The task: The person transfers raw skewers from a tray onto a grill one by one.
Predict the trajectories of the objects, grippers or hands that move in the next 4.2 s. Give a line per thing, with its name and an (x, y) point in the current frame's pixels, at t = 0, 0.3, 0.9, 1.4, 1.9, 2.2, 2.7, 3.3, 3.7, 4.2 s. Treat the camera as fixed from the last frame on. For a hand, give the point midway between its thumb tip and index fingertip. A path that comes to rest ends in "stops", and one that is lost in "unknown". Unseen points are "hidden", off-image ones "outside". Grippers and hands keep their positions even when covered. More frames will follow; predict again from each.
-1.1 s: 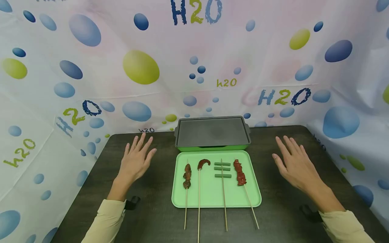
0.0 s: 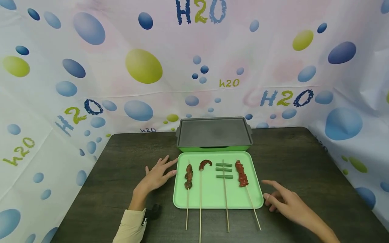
red meat skewer: (244, 181) (244, 181) (242, 180) (235, 169) (235, 148) (227, 141) (208, 134) (195, 130) (193, 130) (190, 133)
right hand: (262, 189) (255, 196) (248, 205) (241, 195) (236, 171) (228, 165) (208, 156) (194, 150) (192, 149) (190, 150)

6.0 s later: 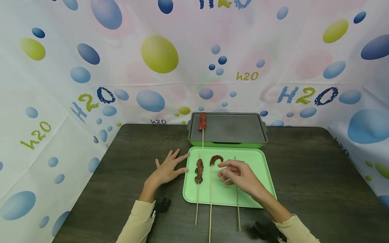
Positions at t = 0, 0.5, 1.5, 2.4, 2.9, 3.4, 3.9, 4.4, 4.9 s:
green bean skewer: (236, 172) (236, 172) (237, 174) (234, 168) (226, 152) (221, 137) (221, 128) (217, 124) (217, 125)
right hand: (220, 169) (234, 192) (239, 205) (236, 204) (231, 188) (226, 168) (224, 155) (219, 148) (219, 148)

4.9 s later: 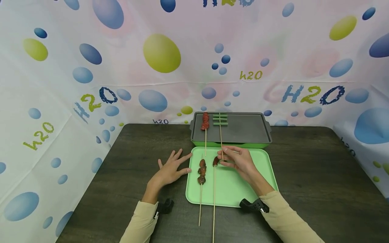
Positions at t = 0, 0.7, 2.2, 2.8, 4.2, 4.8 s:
curled octopus tentacle skewer: (215, 165) (215, 165) (217, 164) (228, 158) (239, 125) (237, 121)
right hand: (223, 148) (227, 178) (215, 196) (218, 191) (240, 161) (240, 149)

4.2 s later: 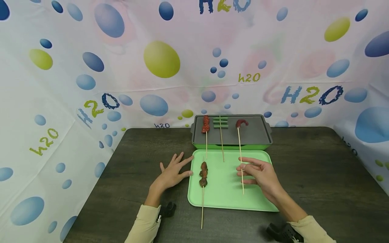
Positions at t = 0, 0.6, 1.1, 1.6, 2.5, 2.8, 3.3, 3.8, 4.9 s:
right hand: (240, 162) (240, 150) (239, 147) (239, 148) (238, 159) (237, 172) (229, 193) (215, 205) (204, 202)

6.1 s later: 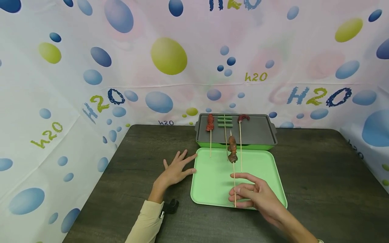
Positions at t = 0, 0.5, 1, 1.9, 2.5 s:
brown meat skewer: (233, 157) (253, 152) (261, 146) (262, 131) (262, 130)
right hand: (232, 183) (252, 176) (263, 168) (265, 150) (266, 148)

